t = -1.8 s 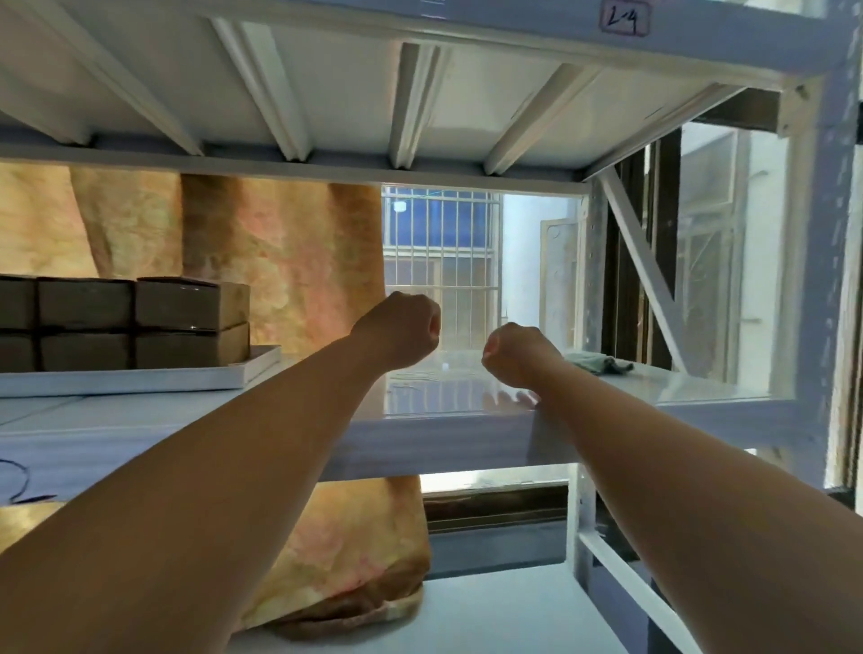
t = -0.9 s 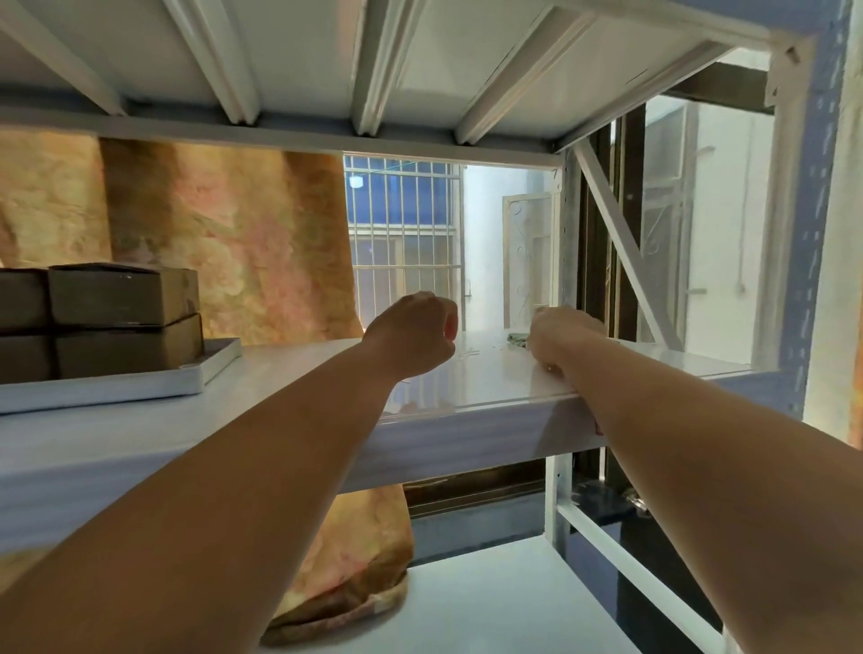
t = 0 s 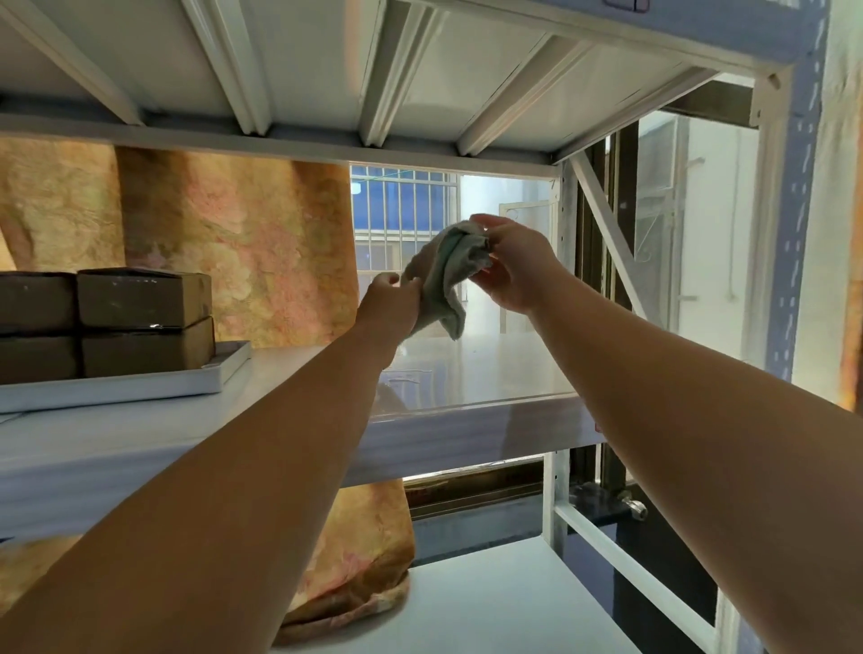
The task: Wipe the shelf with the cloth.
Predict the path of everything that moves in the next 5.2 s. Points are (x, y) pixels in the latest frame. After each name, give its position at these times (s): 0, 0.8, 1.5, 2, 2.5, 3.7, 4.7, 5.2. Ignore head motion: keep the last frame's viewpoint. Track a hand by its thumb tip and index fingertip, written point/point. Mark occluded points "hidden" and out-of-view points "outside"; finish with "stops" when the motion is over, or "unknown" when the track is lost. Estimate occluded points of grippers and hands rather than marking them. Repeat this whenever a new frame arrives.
green cleaning cloth: (442, 274) (436, 282) (450, 291) (445, 323) (411, 317) (349, 357) (302, 368) (312, 381)
left hand: (420, 274)/(407, 279) (447, 276)/(447, 269) (447, 275)/(409, 232) (415, 292)/(402, 280) (356, 282)/(354, 286) (266, 335)/(280, 347) (248, 340)/(269, 357) (269, 335)/(287, 351)
right hand: (468, 241)/(458, 223) (409, 230)/(415, 242) (446, 251)/(435, 262) (523, 289)/(515, 291) (500, 303)/(494, 310) (354, 334)/(341, 335) (294, 367)/(309, 352) (298, 381)/(321, 362)

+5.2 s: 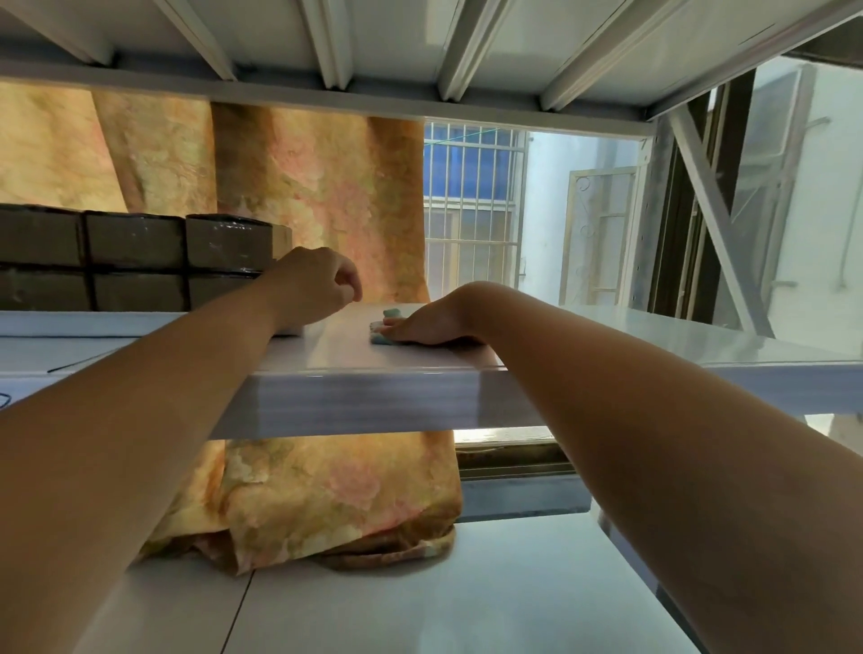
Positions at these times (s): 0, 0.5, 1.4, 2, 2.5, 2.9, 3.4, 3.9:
green cleaning cloth: (388, 329) (400, 336) (490, 335) (478, 352) (478, 330) (565, 323) (465, 322) (362, 312)
left hand: (348, 285)/(363, 302) (379, 315)/(389, 319) (406, 341)/(399, 343) (362, 334)/(394, 303) (385, 334)/(406, 332) (389, 337)/(407, 336) (388, 337)/(397, 340) (330, 313)/(342, 308)
right hand: (373, 329)/(392, 315) (384, 337)/(388, 329) (476, 337)/(493, 330) (370, 338)/(375, 335) (476, 322)/(501, 346) (572, 318)/(608, 333) (433, 317)/(459, 327) (334, 333)/(339, 331)

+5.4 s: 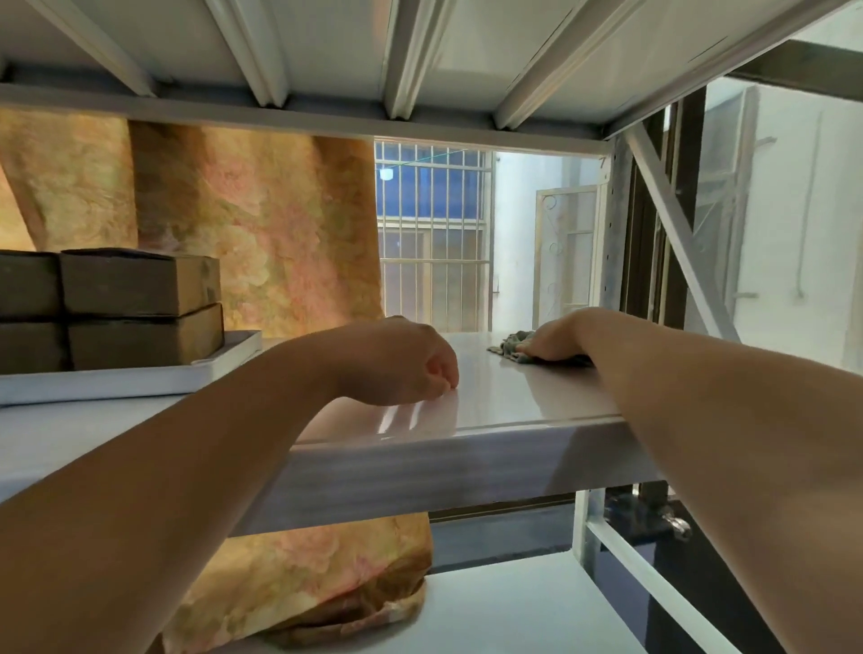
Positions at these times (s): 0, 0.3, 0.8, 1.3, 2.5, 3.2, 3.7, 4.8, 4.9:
green cleaning cloth: (523, 351) (541, 342) (459, 339) (400, 351) (473, 394) (592, 348) (644, 346) (484, 372) (438, 366)
left hand: (450, 379)/(464, 384) (399, 372)/(413, 384) (362, 354)/(365, 372) (331, 330)/(334, 333) (445, 350)/(459, 370) (496, 361)/(501, 378) (484, 365)/(492, 388) (431, 332)/(438, 328) (393, 335)/(402, 336)
right hand: (515, 346)/(533, 351) (527, 334)/(548, 346) (432, 335)/(448, 327) (371, 349)/(357, 339) (451, 372)/(464, 402) (617, 365)/(607, 374) (645, 353)/(650, 363) (440, 350)/(455, 365) (417, 348)/(438, 367)

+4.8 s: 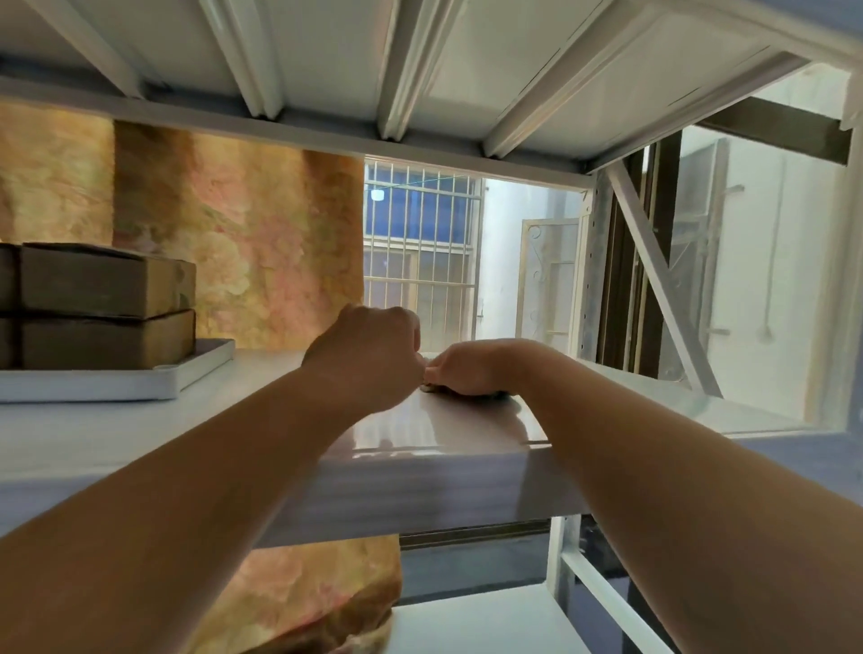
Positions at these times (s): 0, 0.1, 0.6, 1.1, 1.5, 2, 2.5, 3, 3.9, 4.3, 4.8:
green cleaning cloth: (461, 392) (415, 385) hidden hidden hidden (601, 384) (685, 383) (628, 385) hidden hidden (335, 389)
left hand: (408, 348)/(417, 345) (370, 350)/(379, 351) (263, 372)/(279, 376) (275, 391)/(302, 384) (373, 385)/(391, 377) (464, 394)/(451, 406) (460, 390)/(452, 402) (456, 391)/(451, 408) (248, 376)/(291, 373) (298, 372)/(339, 381) (241, 388)/(284, 354)
right hand: (418, 367)/(432, 385) (394, 365)/(415, 385) (279, 384)/(292, 393) (277, 405)/(277, 415) (384, 400)/(380, 410) (623, 410)/(614, 409) (689, 403)/(694, 401) (631, 383)/(639, 393) (234, 403)/(260, 388) (274, 419)/(283, 413) (333, 408)/(332, 395)

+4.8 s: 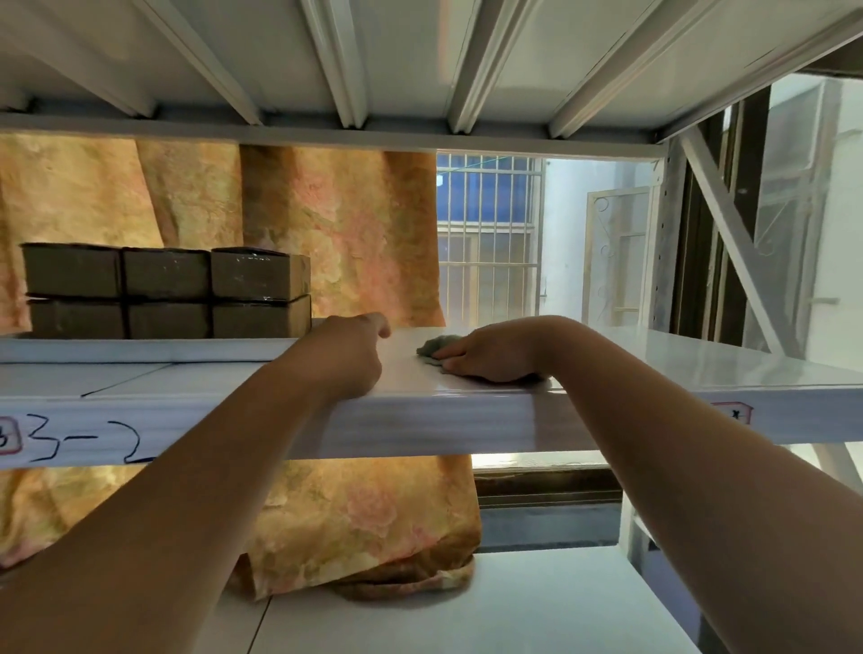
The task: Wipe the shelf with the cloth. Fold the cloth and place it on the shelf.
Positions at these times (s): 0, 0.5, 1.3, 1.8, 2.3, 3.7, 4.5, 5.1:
green cleaning cloth: (437, 349) (430, 354) (441, 368) (453, 358) (443, 294) (454, 311) (433, 312) (435, 346)
left hand: (369, 349)/(394, 324) (367, 353)/(370, 344) (384, 348)/(380, 339) (434, 363)/(428, 348) (396, 273)/(393, 268) (393, 293)/(396, 281) (367, 292)/(376, 280) (395, 305)/(377, 330)
right hand: (439, 362)/(433, 356) (373, 352)/(376, 345) (389, 371)/(372, 361) (499, 369)/(459, 361) (486, 246)/(479, 284) (500, 290)/(508, 297) (512, 294)/(503, 290) (498, 313)/(509, 335)

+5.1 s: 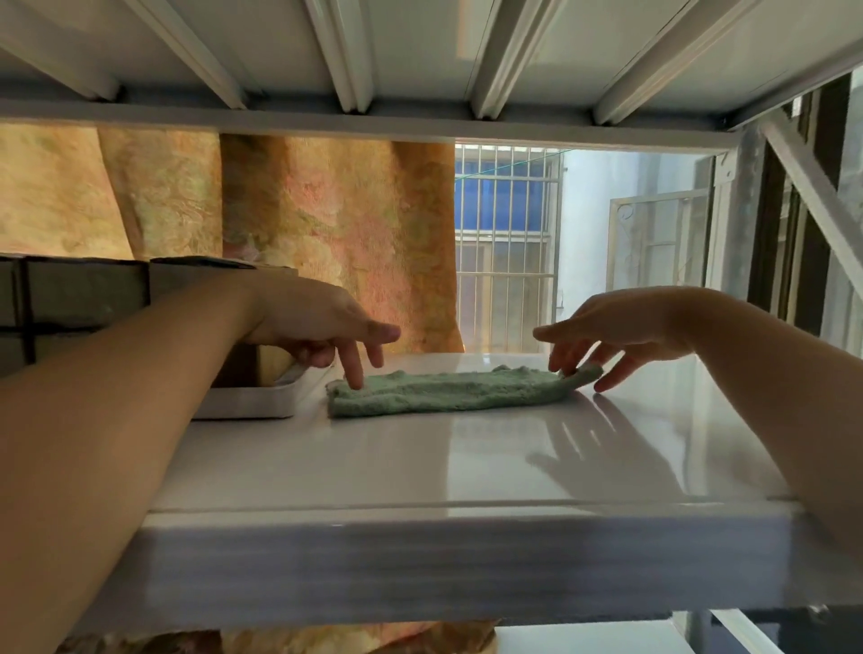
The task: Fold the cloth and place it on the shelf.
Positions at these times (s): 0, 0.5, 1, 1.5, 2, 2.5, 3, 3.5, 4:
green cleaning cloth: (456, 391) (465, 390) (462, 385) (453, 392) (463, 389) (450, 341) (448, 340) (484, 327) (460, 322)
left hand: (402, 337)/(378, 368) (382, 373)/(374, 380) (372, 348)/(369, 355) (357, 359)/(375, 352) (380, 421)/(378, 408) (387, 286)/(397, 295) (364, 267)/(381, 267) (488, 232)/(484, 225) (474, 235)/(474, 235)
right hand: (541, 346)/(554, 374) (540, 364)/(531, 349) (536, 344)/(526, 347) (517, 368)/(514, 346) (547, 389)/(564, 385) (553, 316)/(544, 315) (552, 304)/(530, 305) (486, 233)/(480, 224) (475, 231)/(468, 243)

